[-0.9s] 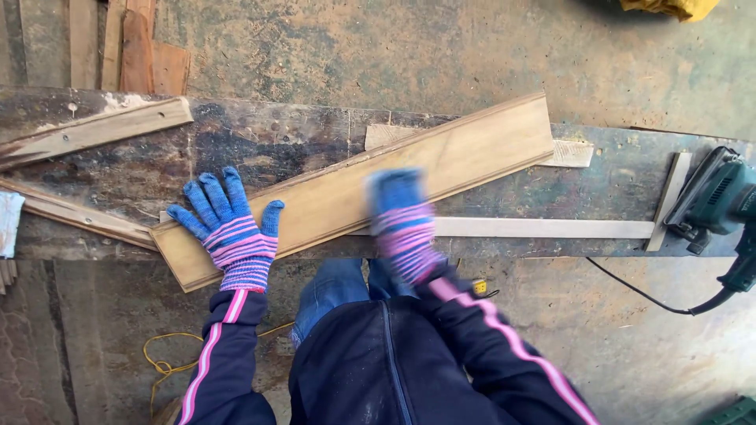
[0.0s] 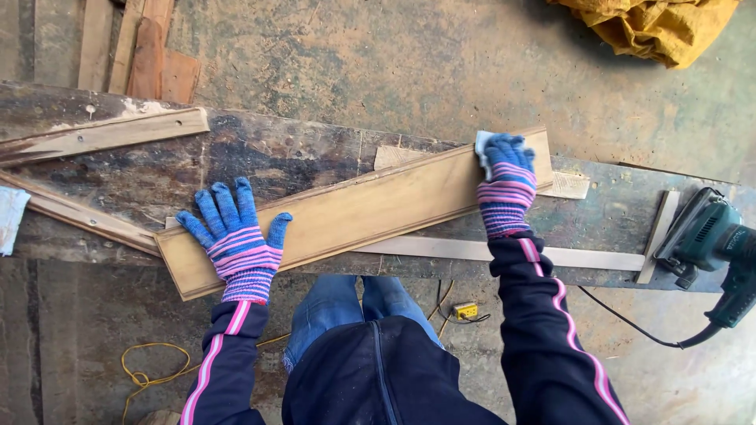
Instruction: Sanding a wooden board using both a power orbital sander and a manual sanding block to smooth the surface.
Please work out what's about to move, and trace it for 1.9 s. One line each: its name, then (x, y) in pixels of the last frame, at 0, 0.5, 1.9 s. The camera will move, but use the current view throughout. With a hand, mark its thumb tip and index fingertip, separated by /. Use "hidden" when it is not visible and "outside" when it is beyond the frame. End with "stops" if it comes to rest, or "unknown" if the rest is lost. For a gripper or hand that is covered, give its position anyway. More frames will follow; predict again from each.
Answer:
pale blue sanding block: (494, 151) (475, 158) (323, 233)
right hand: (491, 164)/(488, 143) (471, 162)/(479, 148) (324, 251)/(325, 222)

